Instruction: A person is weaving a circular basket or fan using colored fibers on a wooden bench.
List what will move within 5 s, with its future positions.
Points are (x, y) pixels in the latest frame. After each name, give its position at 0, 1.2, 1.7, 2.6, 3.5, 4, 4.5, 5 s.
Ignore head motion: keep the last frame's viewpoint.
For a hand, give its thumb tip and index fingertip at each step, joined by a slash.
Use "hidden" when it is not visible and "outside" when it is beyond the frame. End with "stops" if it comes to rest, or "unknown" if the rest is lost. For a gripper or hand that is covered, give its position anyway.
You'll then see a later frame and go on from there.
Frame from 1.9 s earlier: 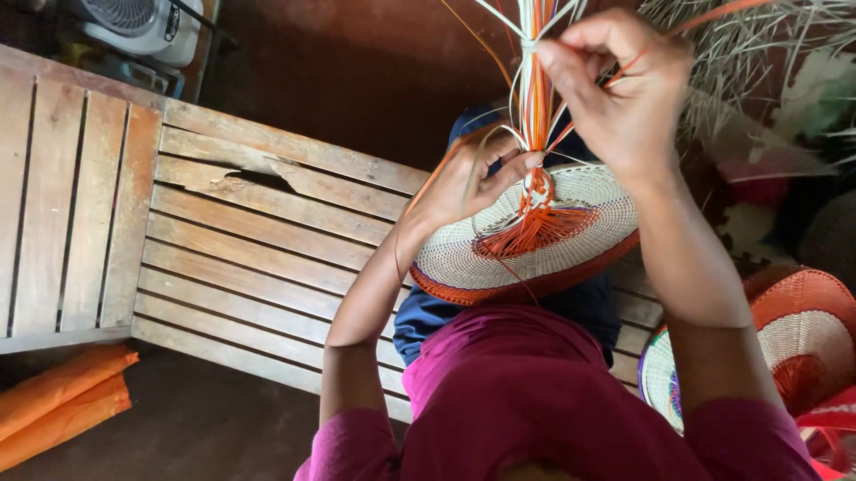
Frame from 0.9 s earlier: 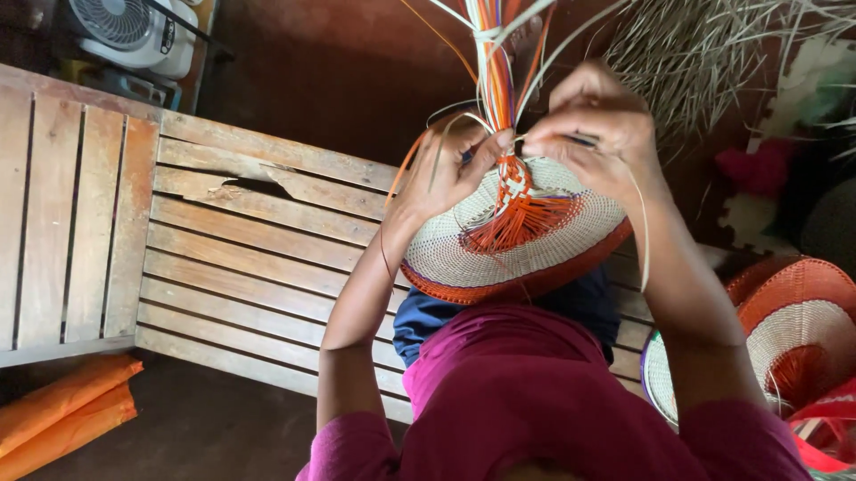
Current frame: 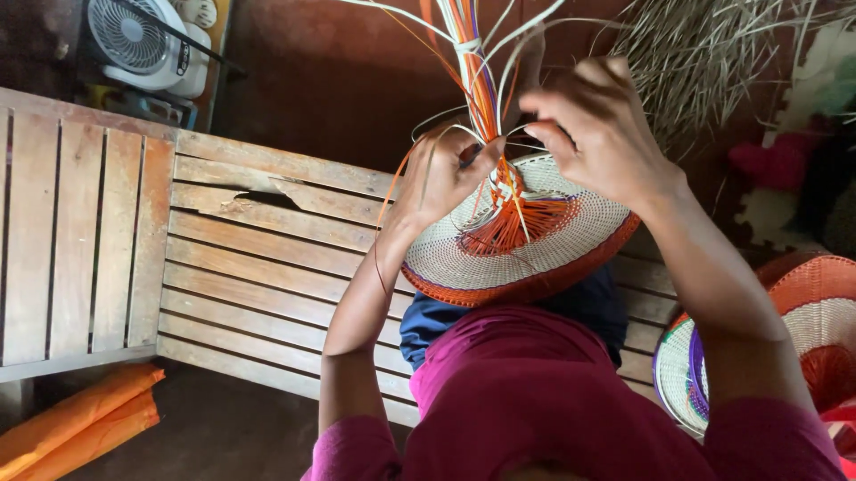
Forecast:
orange and cream woven fan with fiber handle: (516, 218) (560, 230) (498, 233) (437, 213) (452, 216) (481, 224) (502, 214) (511, 214)
left hand: (496, 144)/(454, 166) (534, 145)/(548, 129) (457, 128)/(457, 131) (375, 141)/(384, 138) (420, 145)/(425, 145) (471, 143)/(460, 147) (518, 124)/(511, 118) (512, 121)/(518, 115)
right hand: (529, 127)/(531, 109) (565, 114)/(567, 69) (445, 202)/(448, 207) (403, 149)/(377, 141) (399, 166)/(412, 109) (452, 145)/(475, 155) (501, 120)/(511, 142) (503, 93)/(506, 89)

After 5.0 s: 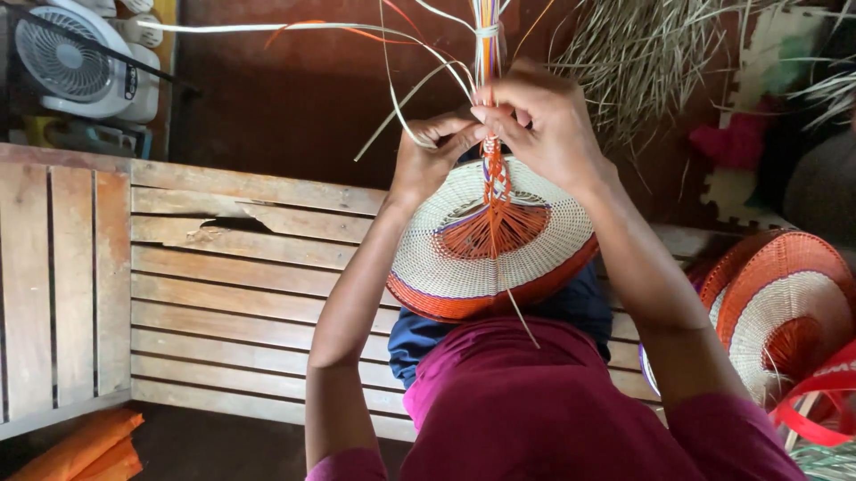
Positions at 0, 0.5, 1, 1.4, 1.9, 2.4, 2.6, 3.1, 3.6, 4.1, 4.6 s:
orange and cream woven fan with fiber handle: (492, 227) (493, 223) (497, 225) (497, 225) (546, 224) (516, 231) (512, 232) (504, 227) (500, 226) (489, 232) (492, 234)
left hand: (485, 132)/(490, 126) (490, 146)/(491, 125) (493, 137)/(490, 129) (499, 135)/(493, 127) (542, 132)/(523, 138) (510, 161)/(499, 168) (499, 167)/(486, 174) (488, 145)/(485, 151) (486, 144)/(477, 152) (466, 141)/(450, 158) (476, 150)/(481, 145)
right hand: (473, 108)/(476, 104) (491, 152)/(481, 147) (515, 108)/(519, 101) (510, 162)/(534, 139) (806, 149)/(621, 149) (485, 170)/(504, 165) (477, 176)/(499, 181) (486, 157)/(489, 155) (490, 164)/(495, 157) (504, 116)/(506, 126) (483, 90)/(495, 90)

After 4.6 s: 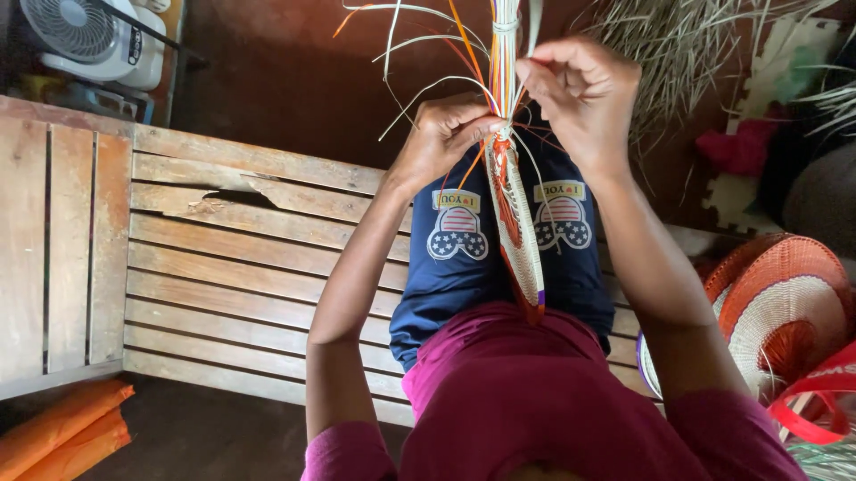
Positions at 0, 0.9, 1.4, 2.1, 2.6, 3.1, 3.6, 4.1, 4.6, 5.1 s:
orange and cream woven fan with fiber handle: (512, 214) (499, 214) (485, 225) (478, 214) (464, 213) (467, 206) (494, 217) (513, 214) (516, 212) (526, 220)
left hand: (502, 127)/(507, 122) (486, 146)/(481, 126) (463, 118)/(429, 153) (449, 140)/(437, 149) (417, 130)/(393, 151) (445, 118)/(416, 148) (461, 150)/(459, 133) (507, 123)/(501, 125) (504, 126)/(497, 124) (521, 126)/(510, 133)
right hand: (516, 64)/(528, 64) (494, 134)/(478, 122) (471, 202)/(481, 215) (436, 128)/(455, 66) (434, 159)/(460, 168) (453, 97)/(433, 89) (466, 168)/(478, 91) (508, 118)/(524, 130) (527, 147)/(550, 116) (585, 71)/(571, 49)

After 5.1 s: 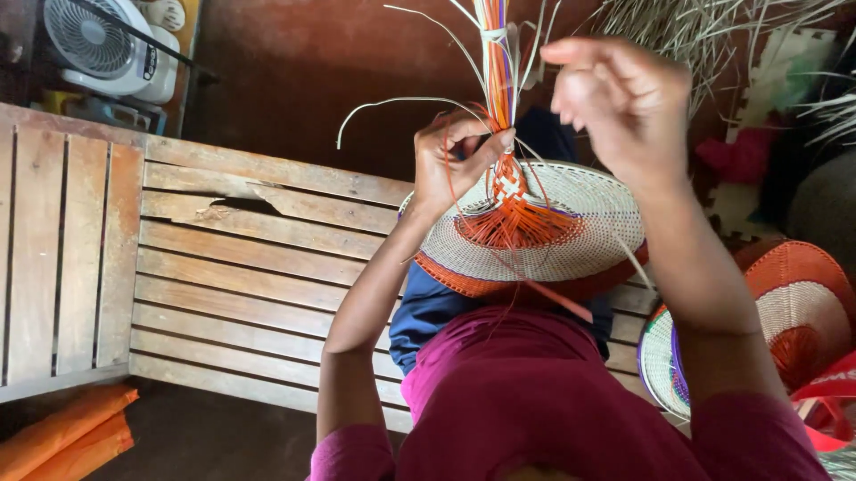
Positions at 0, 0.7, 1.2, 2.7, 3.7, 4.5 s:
orange and cream woven fan with fiber handle: (516, 220) (514, 220) (513, 222) (521, 221) (523, 209) (495, 221)
left hand: (510, 131)/(499, 137) (510, 135)/(507, 132) (513, 134)/(496, 138) (508, 108)/(503, 124) (509, 118)/(480, 134) (491, 126)/(498, 123)
right hand: (564, 76)/(551, 56) (514, 111)/(523, 107) (515, 161)/(530, 139) (494, 155)/(500, 169) (537, 93)/(541, 75) (487, 134)/(497, 130)

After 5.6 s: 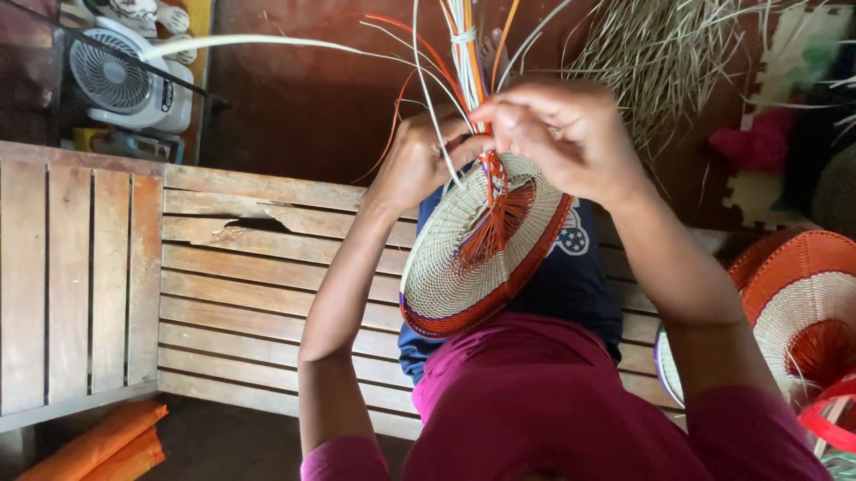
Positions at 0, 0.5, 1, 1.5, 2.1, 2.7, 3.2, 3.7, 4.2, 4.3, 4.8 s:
orange and cream woven fan with fiber handle: (492, 230) (479, 227) (491, 221) (486, 223) (544, 217) (508, 223) (477, 233) (449, 235) (444, 233) stops
left hand: (491, 150)/(489, 127) (472, 120)/(450, 159) (496, 134)/(473, 141) (487, 112)/(457, 147) (547, 135)/(551, 127) (480, 142)/(492, 125) (462, 159)/(445, 165) (423, 159)/(416, 173) (403, 158)/(408, 158) (400, 155)/(406, 161) (410, 163)/(398, 162)
right hand: (499, 119)/(480, 116) (470, 187)/(490, 194) (520, 101)/(505, 108) (487, 189)/(502, 183) (575, 125)/(568, 139) (500, 128)/(498, 73) (456, 180)/(469, 175) (408, 161)/(404, 165) (423, 165)/(431, 159) (422, 188)/(435, 181) (420, 153)/(417, 155)

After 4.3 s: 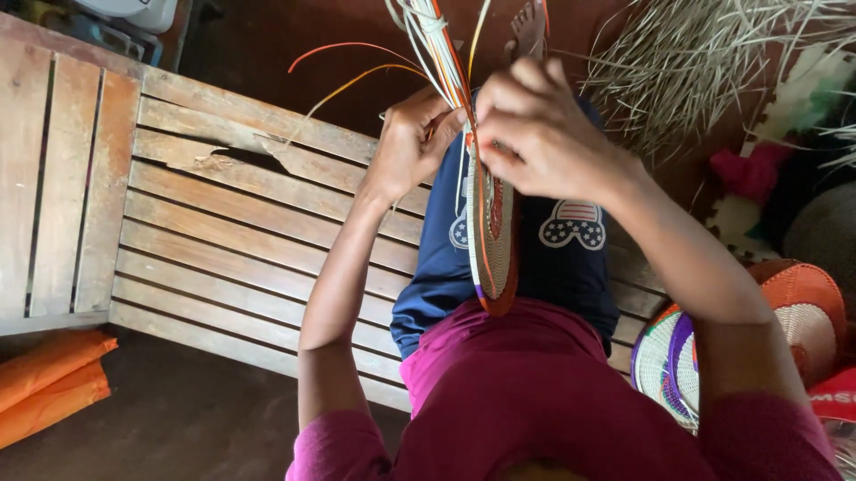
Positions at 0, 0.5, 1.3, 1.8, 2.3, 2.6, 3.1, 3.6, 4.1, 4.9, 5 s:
orange and cream woven fan with fiber handle: (492, 207) (492, 201) (485, 196) (514, 196) (549, 204) (568, 206) (573, 212) (613, 217) (590, 214) (563, 213) (566, 212)
left hand: (465, 112)/(465, 120) (472, 123)/(452, 120) (460, 106)/(430, 128) (498, 96)/(493, 109) (544, 116)/(543, 100) (568, 108)/(543, 130) (594, 123)/(583, 120) (618, 110)/(624, 106) (597, 119)/(607, 107) (569, 105)/(558, 113) (562, 120)/(557, 104)
right hand: (476, 153)/(495, 149) (484, 114)/(479, 115) (471, 119)/(472, 123) (523, 97)/(518, 68) (569, 105)/(576, 74) (603, 82)/(610, 90) (608, 119)/(608, 134) (720, 61)/(704, 54) (621, 117)/(625, 125) (578, 137)/(575, 113) (581, 116)/(565, 101)

